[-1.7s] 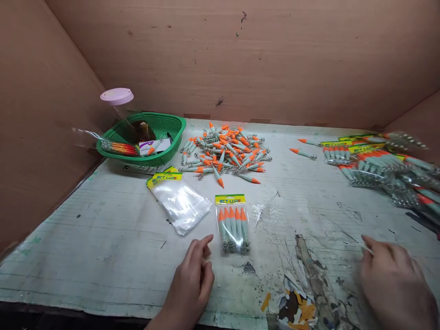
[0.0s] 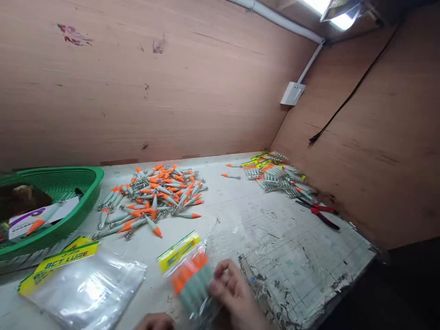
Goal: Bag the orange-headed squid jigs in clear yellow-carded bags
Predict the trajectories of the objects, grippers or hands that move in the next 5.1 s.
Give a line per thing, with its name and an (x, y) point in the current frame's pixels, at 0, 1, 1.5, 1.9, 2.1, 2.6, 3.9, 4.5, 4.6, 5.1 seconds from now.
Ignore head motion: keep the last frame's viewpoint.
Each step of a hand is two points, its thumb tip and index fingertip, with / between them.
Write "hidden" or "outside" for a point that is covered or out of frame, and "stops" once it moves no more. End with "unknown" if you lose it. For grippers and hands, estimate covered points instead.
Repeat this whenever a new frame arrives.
filled yellow-carded bag of squid jigs: (191, 280) (253, 167) (252, 168) (252, 168) (252, 168) (252, 168) hidden hidden hidden hidden
clear bag with yellow header card: (86, 289) (86, 289) (86, 289) (86, 289) (86, 289) (86, 289) (86, 289) (86, 289) (72, 307) (72, 298)
orange-headed squid jig: (234, 166) (234, 166) (230, 173) (215, 201) (217, 200) (172, 288) (86, 247) hidden hidden hidden
orange-headed squid jig: (231, 176) (231, 176) (228, 179) (213, 209) stops
right hand: (216, 279)/(220, 277) (227, 172)/(228, 167) (223, 181)/(223, 176) (210, 197)/(212, 195) (211, 198)/(213, 196) (184, 290)/(178, 274) unknown

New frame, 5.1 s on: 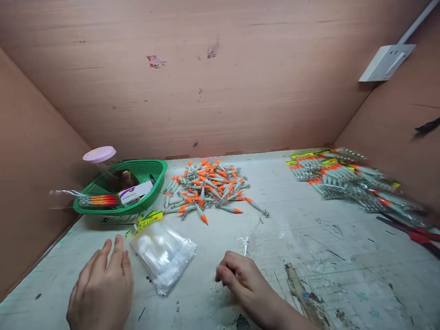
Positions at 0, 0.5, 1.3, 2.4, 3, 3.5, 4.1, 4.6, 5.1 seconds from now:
clear bag with yellow header card: (159, 249) (236, 249) (210, 246) (197, 245) (202, 244) (179, 230) (171, 247) (178, 245) (188, 247)
orange-headed squid jig: (256, 206) (256, 206) (256, 210) (212, 255) (209, 262) (219, 247) (208, 286) (207, 249) (206, 247)
left hand: (130, 257)/(129, 237) (225, 267)/(216, 239) (217, 250)/(206, 236) (203, 250)/(209, 249) (211, 268)/(212, 256) (193, 237)/(170, 218) (187, 233)/(182, 236) (191, 235)/(195, 231) (194, 238)/(202, 230)
right hand: (217, 272)/(215, 283) (229, 244)/(225, 252) (259, 215)/(256, 210) (233, 273)/(226, 256) (231, 293)/(223, 276) (236, 283)/(231, 269) (229, 317)/(224, 303) (228, 280)/(207, 270) (231, 262)/(217, 251)

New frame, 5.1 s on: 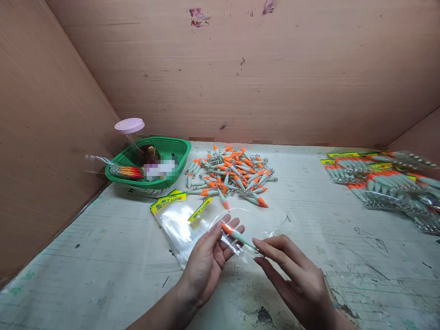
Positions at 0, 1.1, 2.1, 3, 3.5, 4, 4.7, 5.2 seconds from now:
orange-headed squid jig: (239, 237) (224, 234) (211, 233) (210, 231) (210, 229) (214, 232) (221, 241) (222, 238)
orange-headed squid jig: (257, 191) (257, 191) (265, 194) (273, 232) (281, 243) (250, 270) (224, 240) (230, 235)
left hand: (221, 224)/(228, 217) (226, 231)/(229, 221) (213, 219)/(220, 213) (212, 219)/(217, 213) (212, 220)/(217, 213) (216, 219)/(222, 214) (219, 222)/(225, 215) (229, 231)/(235, 220)
right hand: (265, 257)/(253, 243) (252, 273)/(235, 262) (271, 194)/(267, 195) (274, 245)/(275, 239) (323, 269)/(300, 255) (281, 310)/(267, 298) (254, 278)/(238, 266) (243, 268)/(246, 286)

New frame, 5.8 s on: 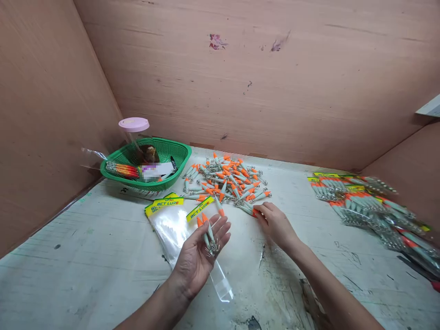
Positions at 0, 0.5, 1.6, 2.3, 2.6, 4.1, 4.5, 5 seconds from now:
clear bag with yellow header card: (212, 240) (208, 238) (207, 236) (206, 236) (212, 237) (209, 237) (204, 232) (200, 230)
orange-headed squid jig: (205, 235) (202, 233) (200, 230) (200, 230) (204, 234) (202, 234) (198, 230) (194, 229)
orange-headed squid jig: (210, 232) (207, 230) (205, 228) (205, 228) (210, 231) (207, 230) (203, 226) (199, 225)
orange-headed squid jig: (249, 210) (245, 216) (249, 231) (244, 257) (242, 267) (212, 225) (206, 221) (202, 221)
orange-headed squid jig: (259, 196) (259, 196) (259, 196) (259, 196) (259, 196) (259, 196) (263, 196) (286, 216)
left hand: (211, 224)/(216, 217) (207, 222)/(211, 213) (206, 220)/(209, 211) (206, 220)/(210, 213) (212, 222)/(215, 215) (209, 222)/(213, 215) (204, 218)/(206, 209) (199, 216)/(205, 206)
right hand: (258, 212)/(253, 213) (252, 221)/(247, 222) (259, 255)/(250, 248) unknown

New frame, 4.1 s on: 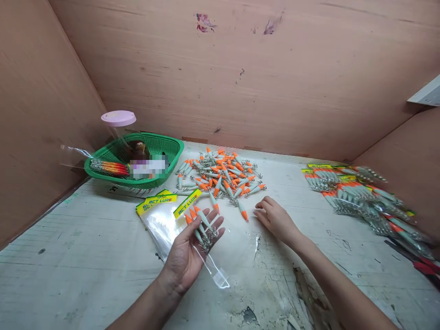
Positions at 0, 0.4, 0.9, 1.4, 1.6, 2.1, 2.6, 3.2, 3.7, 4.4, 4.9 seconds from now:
clear bag with yellow header card: (203, 233) (198, 228) (193, 227) (194, 225) (194, 225) (202, 231) (206, 233) (213, 238) (215, 241) (216, 243) (214, 239)
orange-headed squid jig: (195, 230) (191, 226) (187, 226) (187, 224) (187, 225) (195, 230) (199, 231) (206, 243) (207, 247) (208, 251) (207, 251)
orange-headed squid jig: (201, 226) (196, 223) (192, 222) (192, 220) (191, 220) (200, 226) (204, 228) (211, 238) (214, 241) stops
orange-headed squid jig: (206, 221) (200, 217) (196, 217) (196, 215) (196, 214) (205, 221) (210, 223) (217, 234) (219, 237) stops
orange-headed squid jig: (255, 190) (258, 189) (281, 209) (278, 176) (284, 234) (265, 250) (275, 276) (234, 239) (227, 234) (225, 234) (223, 233)
left hand: (202, 218)/(207, 211) (197, 215)/(200, 205) (192, 213)/(198, 202) (192, 213)/(197, 202) (192, 213)/(197, 202) (202, 218)/(208, 210) (206, 221)/(212, 213) (214, 227)/(219, 216) (219, 231)/(223, 218) (221, 234)/(227, 223) (221, 233)/(222, 218)
right hand: (255, 211)/(255, 213) (260, 193)/(261, 198) (285, 209)/(285, 213) (286, 175)/(282, 180) (276, 222)/(278, 223) (284, 275)/(266, 267) outside/(297, 316) (264, 273)/(244, 261) (253, 260)/(245, 257) (256, 256)/(248, 259) (253, 256)/(247, 258)

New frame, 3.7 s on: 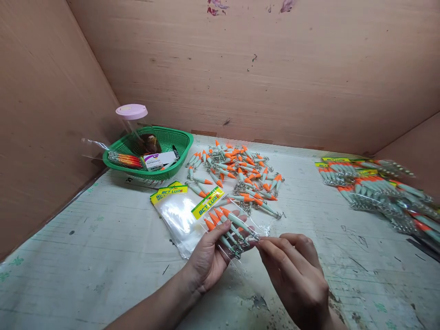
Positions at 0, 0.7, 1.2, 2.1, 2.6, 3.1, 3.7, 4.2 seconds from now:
clear bag with yellow header card: (227, 229) (228, 231) (226, 228) (189, 208) (193, 209) (194, 209) (199, 211) (202, 215)
orange-headed squid jig: (219, 235) (219, 238) (218, 238) (183, 212) (187, 214) (188, 215) (192, 216) (194, 218)
orange-headed squid jig: (225, 230) (225, 233) (224, 232) (188, 207) (191, 209) (192, 210) (196, 212) (199, 214)
orange-headed squid jig: (230, 226) (231, 228) (229, 227) (192, 202) (195, 204) (196, 205) (200, 207) (204, 210)
orange-headed squid jig: (239, 223) (236, 223) (234, 223) (195, 197) (198, 199) (199, 200) (202, 202) (207, 205)
orange-headed squid jig: hidden hidden hidden (241, 223) (282, 193) (258, 215) (251, 230) (282, 242)
orange-headed squid jig: hidden hidden hidden hidden (274, 187) (224, 221) stops
left hand: (230, 221)/(233, 209) (232, 223)/(237, 213) (232, 223)/(232, 209) (192, 195)/(193, 185) (196, 198)/(199, 188) (197, 198)/(200, 189) (201, 200)/(204, 191) (206, 203)/(208, 193)
right hand: (265, 249)/(257, 245) (268, 245)/(260, 247) (266, 245)/(260, 246) (247, 223)/(240, 224) (281, 196)/(285, 194) (254, 212)/(256, 211) (266, 251)/(251, 246) (322, 263)/(301, 251)

